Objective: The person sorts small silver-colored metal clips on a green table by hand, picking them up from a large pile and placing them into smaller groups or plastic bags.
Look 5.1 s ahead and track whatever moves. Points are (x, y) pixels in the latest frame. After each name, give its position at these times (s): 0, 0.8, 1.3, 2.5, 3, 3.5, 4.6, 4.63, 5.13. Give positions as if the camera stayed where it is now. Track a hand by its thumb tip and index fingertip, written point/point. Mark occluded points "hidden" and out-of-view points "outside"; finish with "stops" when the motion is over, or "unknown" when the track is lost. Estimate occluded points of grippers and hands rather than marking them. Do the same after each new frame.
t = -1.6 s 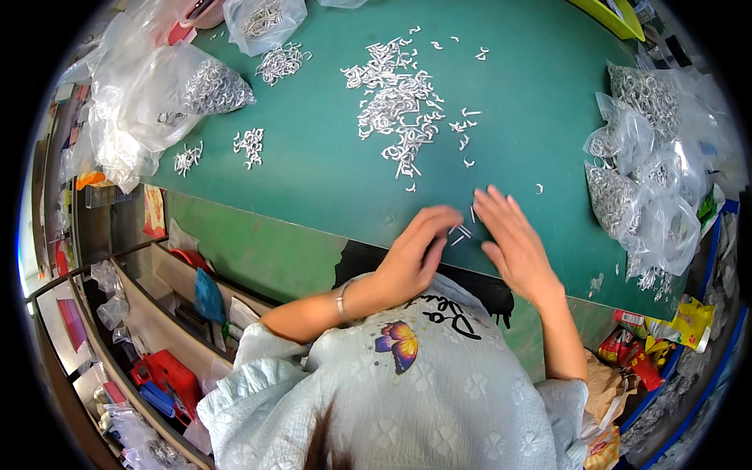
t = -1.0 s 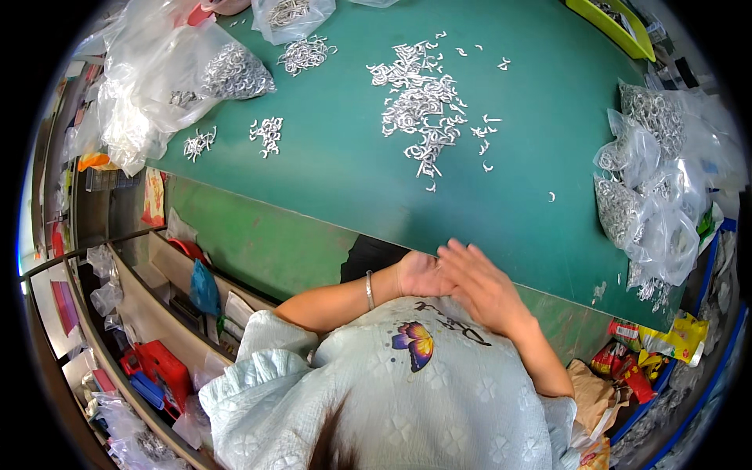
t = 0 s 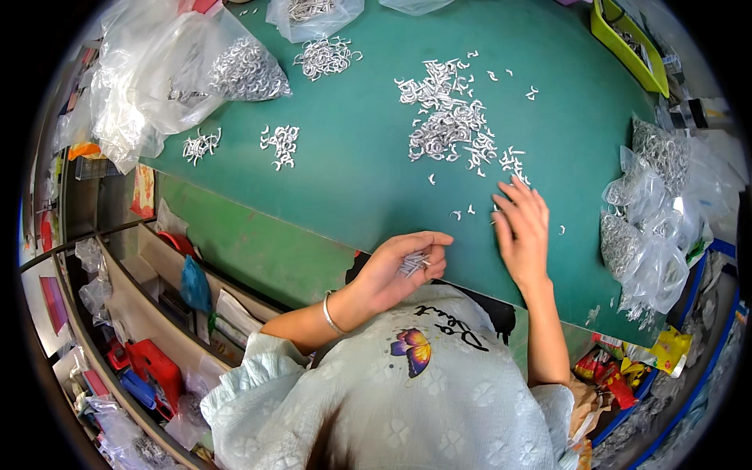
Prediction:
bunch of straight silver pins: (412, 263) hidden hidden (388, 174) hidden hidden hidden hidden hidden
left hand: (428, 240)/(448, 237) (462, 161)/(459, 156) (464, 163)/(460, 154) (393, 152)/(409, 137) (285, 16)/(307, 9) (466, 152)/(477, 131) (476, 186)/(478, 175) (475, 187)/(477, 176) (490, 219)/(501, 202)
right hand: (498, 213)/(499, 196) (492, 164)/(493, 157) (491, 187)/(491, 157) (526, 239)/(530, 215) (534, 234)/(531, 221) (514, 210)/(534, 176) (533, 218)/(535, 208) (531, 216)/(534, 206) (532, 242)/(540, 222)

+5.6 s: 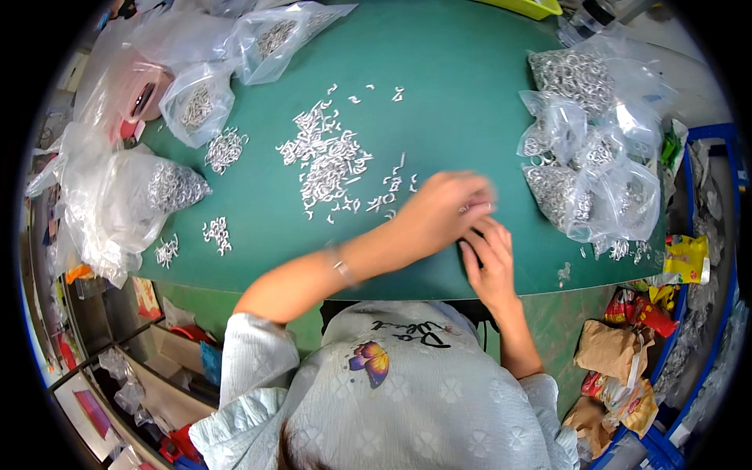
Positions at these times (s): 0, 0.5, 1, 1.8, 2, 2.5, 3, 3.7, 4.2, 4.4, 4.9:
left hand: (489, 210)/(484, 200) (510, 157)/(515, 146) (414, 259)/(419, 234) (421, 241)/(430, 219) (439, 231)/(455, 204) (424, 262)/(437, 241) (430, 284)/(441, 265) (409, 272)/(414, 252) (393, 263)/(404, 239) (405, 277)/(416, 260) (369, 211)/(369, 200)
right hand: (464, 244)/(463, 229) (464, 243)/(464, 224) (436, 261)/(436, 221) (464, 257)/(468, 221) (474, 252)/(483, 217) (466, 262)/(462, 233) (448, 236)/(436, 212) (445, 239)/(434, 215) (412, 185)/(404, 158) (432, 203)/(427, 173) (451, 258)/(443, 226)

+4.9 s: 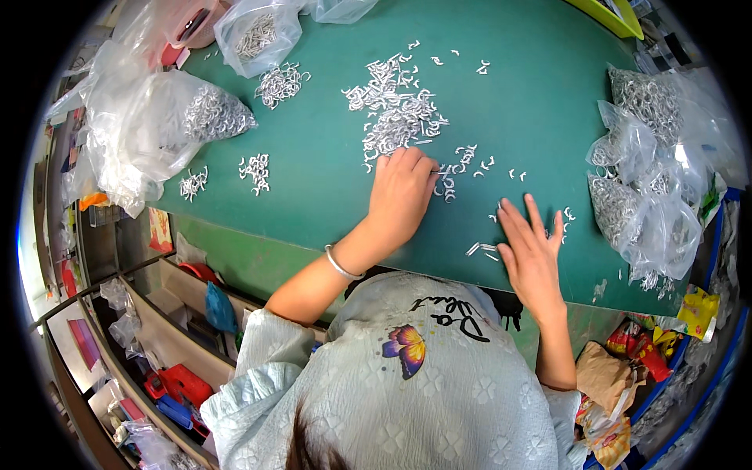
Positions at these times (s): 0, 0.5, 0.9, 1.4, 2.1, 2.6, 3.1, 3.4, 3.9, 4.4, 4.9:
bunch of straight silver pins: (483, 250) (483, 250) (483, 250) (483, 250) (471, 252) (475, 255) (442, 277) (428, 286) (352, 228) (369, 224) (373, 219)
large pile of silver clips: (396, 109) (396, 109) (396, 109) (396, 109) (396, 109) (396, 109) (396, 109) (396, 109) (389, 109) (427, 129) (429, 123)
left hand: (430, 179)/(434, 167) (433, 172)/(438, 164) (468, 248)/(479, 239) (436, 178)/(447, 166) (434, 179)/(437, 170) (451, 242)/(452, 236) (436, 258)/(466, 270) (441, 259)/(453, 273) (375, 199)/(396, 194) (398, 208)/(417, 198) (391, 197)/(415, 193)
right hand: (501, 247)/(502, 212) (513, 232)/(517, 204) (510, 243)/(514, 212) (507, 257)/(513, 226) (472, 290)/(483, 241) (488, 278)/(492, 236) (444, 293)/(435, 258) (439, 284)/(430, 259) (390, 161)/(389, 129) (502, 131)/(497, 115) (462, 206)/(457, 167)

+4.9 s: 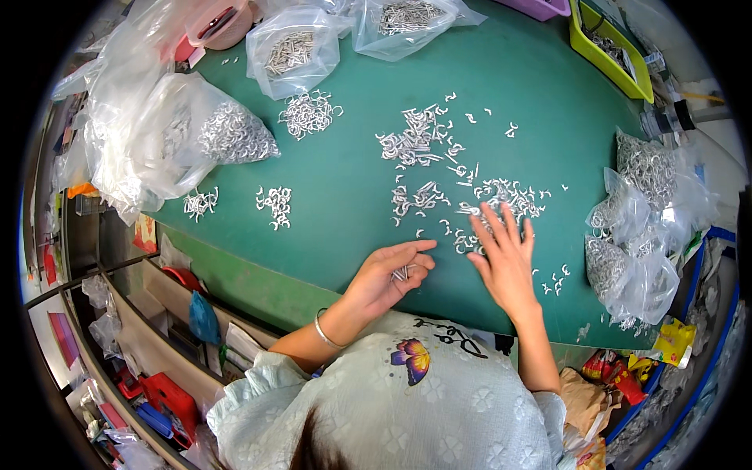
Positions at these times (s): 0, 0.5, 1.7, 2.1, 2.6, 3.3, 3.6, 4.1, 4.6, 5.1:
bunch of straight silver pins: (402, 273) (417, 276) (413, 297) (417, 312) (399, 338) (335, 303) (322, 265) hidden hidden hidden
large pile of silver clips: (452, 176) (452, 175) (465, 180) (465, 180) (465, 180) (465, 180) (465, 180) (465, 180) (455, 169) (444, 191)
left hand: (412, 247)/(431, 242) (427, 248)/(448, 247) (442, 269)/(458, 266) (429, 291)/(444, 272) (408, 314)/(423, 295) (330, 269)/(338, 255) (313, 241)/(320, 223) (258, 69)/(281, 55) (404, 140)/(410, 113) (429, 174)/(444, 149)
right hand: (472, 255)/(473, 220) (495, 214)/(503, 187) (476, 207)/(475, 193) (640, 293)/(648, 285) (670, 289)/(678, 285) (592, 298)/(591, 289) (499, 291)/(497, 286) (492, 279)/(487, 275) (472, 223)/(485, 179) (458, 196)/(453, 162)

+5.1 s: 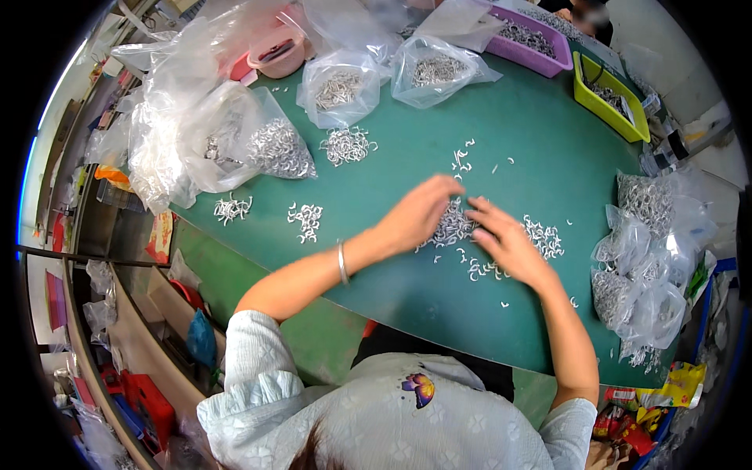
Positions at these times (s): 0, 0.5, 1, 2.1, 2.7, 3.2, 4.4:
large pile of silver clips: (461, 226) (468, 231) (480, 234) (454, 233) stops
small bunch of curved silver clips: hidden hidden hidden (563, 311) (563, 311) (563, 311) (536, 333)
left hand: (448, 208)/(463, 187) (458, 214)/(473, 194) (457, 250)/(469, 214) (467, 295)/(500, 288) (498, 316)/(525, 296) (517, 332)/(546, 318) (493, 338)/(508, 328)
right hand: (473, 230)/(470, 200) (480, 231)/(475, 204) (501, 235)/(514, 210) (566, 327)/(577, 307) (531, 347)/(550, 323) (560, 340)/(575, 317) (512, 371)/(541, 339)

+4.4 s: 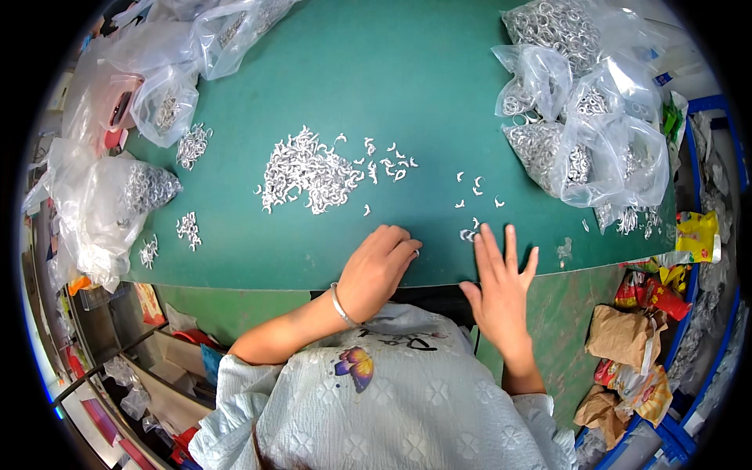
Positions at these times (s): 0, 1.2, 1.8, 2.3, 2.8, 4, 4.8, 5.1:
small bunch of curved silver clips: (469, 233) (433, 252) hidden hidden hidden (322, 250) stops
left hand: (409, 259)/(419, 241) (433, 276)/(446, 256) (413, 275)/(425, 245) (394, 280)/(407, 260) (343, 261)/(344, 238) (389, 212)/(405, 168) (366, 232)/(368, 195) (360, 236)/(365, 203)
right hand: (461, 285)/(477, 238) (498, 208)/(480, 175) (439, 255)/(438, 212) (448, 260)/(445, 215) (444, 222)/(441, 174) (419, 183)/(406, 142) (418, 239)/(412, 187) (409, 235)/(399, 184)

